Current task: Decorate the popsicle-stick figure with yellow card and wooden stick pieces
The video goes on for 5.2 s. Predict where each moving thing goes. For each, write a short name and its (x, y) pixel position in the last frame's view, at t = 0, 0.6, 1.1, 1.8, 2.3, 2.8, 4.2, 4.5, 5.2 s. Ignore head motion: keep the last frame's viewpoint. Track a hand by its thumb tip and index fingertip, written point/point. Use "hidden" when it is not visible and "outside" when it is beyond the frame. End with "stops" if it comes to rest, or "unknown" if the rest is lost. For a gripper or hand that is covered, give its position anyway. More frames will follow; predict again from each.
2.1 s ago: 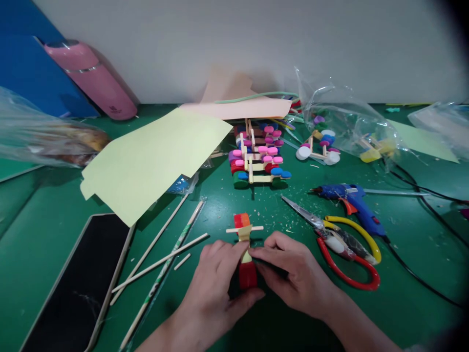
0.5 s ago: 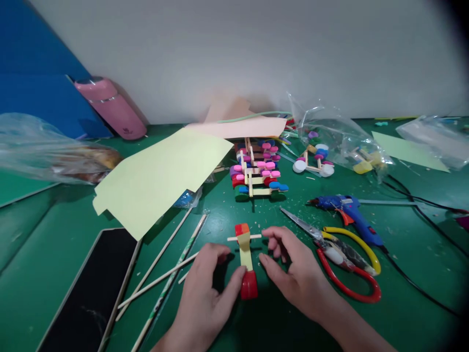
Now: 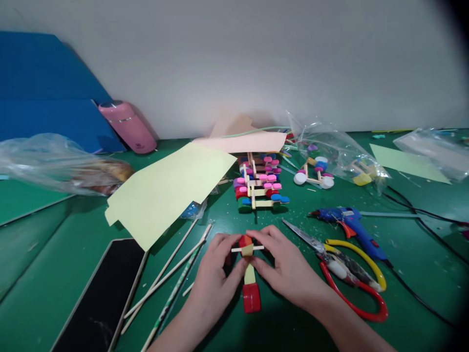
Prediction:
toy bike figure with red bottle-cap wheels and yellow card strip: (249, 272) (247, 273) (249, 277) (255, 301) (252, 311) (255, 319) (246, 304) (255, 309) (227, 331)
scissors with red and yellow handles: (334, 262) (334, 262) (334, 262) (334, 262) (334, 262) (334, 262) (334, 260) (330, 255) (319, 282)
left hand: (242, 258)/(246, 238) (241, 256)/(253, 252) (242, 258)/(254, 259) (251, 273)/(256, 282) (249, 278)/(255, 285) (255, 285)/(259, 291) (251, 270)/(253, 275) (265, 269)/(268, 278) (240, 276)/(241, 284)
right hand: (254, 258)/(244, 235) (252, 258)/(242, 243) (250, 258)/(244, 251) (251, 271)/(249, 267) (252, 278)/(252, 273) (253, 280)/(253, 278) (356, 291)/(342, 258) (353, 278)/(343, 253) (322, 320)/(318, 261)

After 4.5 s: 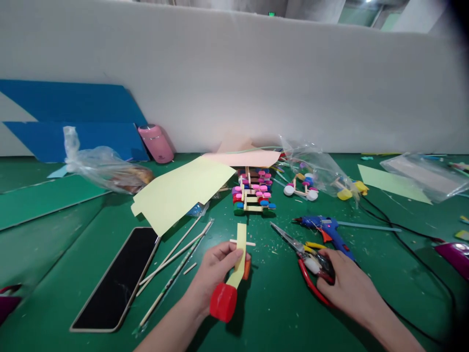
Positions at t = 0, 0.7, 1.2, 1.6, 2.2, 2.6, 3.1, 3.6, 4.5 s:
toy bike figure with red bottle-cap wheels and yellow card strip: (235, 275) (214, 284) (213, 285) (217, 291) (214, 292) (215, 290) (217, 289) (217, 288) (221, 286)
scissors with red and yellow handles: (309, 257) (291, 272) (294, 280) (286, 278) (286, 275) (286, 273) (283, 270) (282, 270) (288, 253)
left hand: (245, 248)/(247, 257) (227, 251)/(227, 257) (225, 255)/(225, 260) (229, 257)/(232, 263) (231, 260)/(235, 267) (230, 260)/(236, 262) (230, 257)/(237, 259) stops
right hand: (324, 274)/(319, 254) (290, 300)/(290, 252) (294, 304)/(290, 258) (291, 291)/(285, 254) (293, 283)/(284, 251) (294, 283)/(284, 251) (293, 281)/(281, 249) (291, 279)/(280, 251) (292, 264)/(292, 243)

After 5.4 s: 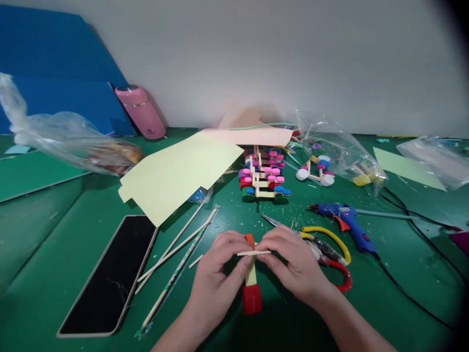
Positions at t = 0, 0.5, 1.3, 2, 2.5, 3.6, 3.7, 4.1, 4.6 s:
left hand: (251, 257)/(260, 254) (252, 257)/(261, 254) (251, 255)/(260, 254) (249, 254)/(255, 245) (248, 255)/(256, 252) (238, 266)/(238, 240) (241, 266)/(244, 245) (245, 267)/(256, 261) (243, 265)/(250, 260)
right hand: (261, 255)/(254, 256) (261, 253)/(256, 255) (261, 253)/(256, 255) (265, 255)/(256, 242) (262, 259)/(248, 256) (268, 258)/(254, 257) (269, 259)/(254, 258) (312, 245)/(306, 233) (351, 233)/(352, 226)

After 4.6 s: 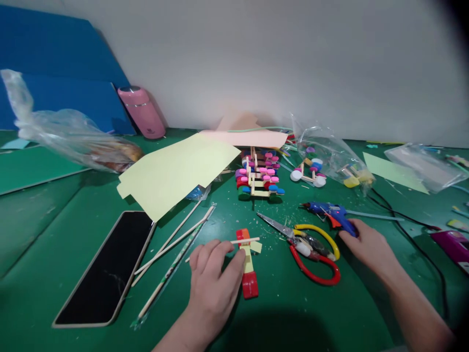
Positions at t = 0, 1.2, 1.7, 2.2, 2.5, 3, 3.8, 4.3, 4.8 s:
toy bike figure with red bottle-cap wheels and yellow card strip: (248, 263) (245, 263) (245, 263) (245, 263) (245, 263) (246, 262) (250, 255) stops
blue hot glue gun: (334, 215) (309, 264) (311, 266) (313, 263) (313, 264) (317, 266) (332, 257) (353, 246) (355, 218)
left hand: (237, 258)/(244, 253) (235, 250)/(243, 251) (235, 255)/(241, 253) (233, 252)/(242, 251) (233, 252)/(240, 250) (234, 253)/(241, 251) (239, 253)/(243, 246) (251, 236)/(252, 238) (246, 236)/(249, 240)
right hand: (340, 231)/(342, 225) (306, 288)/(298, 278) (310, 294)/(301, 276) (308, 288)/(297, 271) (308, 290)/(298, 273) (313, 292)/(300, 271) (325, 283)/(326, 293) (348, 268)/(358, 286) (352, 234)/(350, 234)

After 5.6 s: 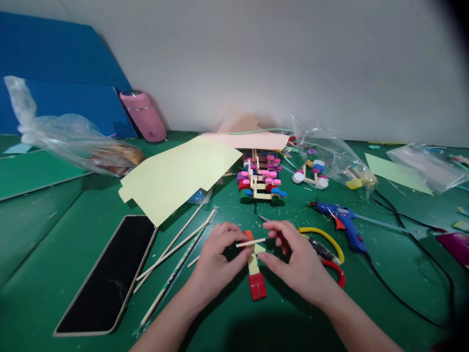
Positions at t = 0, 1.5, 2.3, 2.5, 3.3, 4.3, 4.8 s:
toy bike figure with red bottle-cap wheels and yellow card strip: (254, 265) (255, 266) (263, 272) (262, 272) (261, 269) (242, 254) (256, 265)
small yellow card piece: (260, 250) (260, 250) (260, 250) (260, 250) (260, 250) (257, 249) (272, 232)
left hand: (248, 248)/(253, 244) (250, 248)/(255, 248) (251, 247)/(257, 249) (250, 246)/(256, 249) (251, 248)/(256, 241) (231, 230)/(234, 230) (247, 237)/(251, 240)
right hand: (264, 253)/(263, 230) (259, 249)/(254, 245) (259, 246)/(254, 245) (261, 246)/(254, 245) (264, 246)/(258, 238) (262, 251)/(256, 243) (276, 238)/(268, 235)

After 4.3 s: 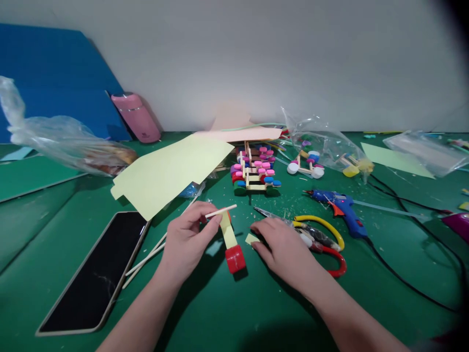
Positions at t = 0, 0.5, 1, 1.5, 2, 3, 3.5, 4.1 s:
toy bike figure with red bottle-cap wheels and yellow card strip: (229, 238) (244, 248) (242, 238) (242, 238) (242, 238) (246, 247) stops
small yellow card piece: (252, 240) (266, 221) (269, 249) (260, 245) (255, 249) (256, 212) (255, 212) (253, 219)
left hand: (220, 217)/(222, 217) (237, 224)/(241, 226) (254, 264)/(262, 254) (254, 252)/(256, 271) (255, 250)/(255, 268) (252, 222)/(254, 218) (250, 218)/(255, 228) (250, 219)/(256, 226)
right hand: (255, 240)/(249, 232) (268, 224)/(261, 223) (264, 244)/(268, 244) (272, 230)/(277, 236) (256, 246)/(256, 251) (259, 206)/(257, 216) (258, 206)/(254, 214) (262, 220)/(251, 221)

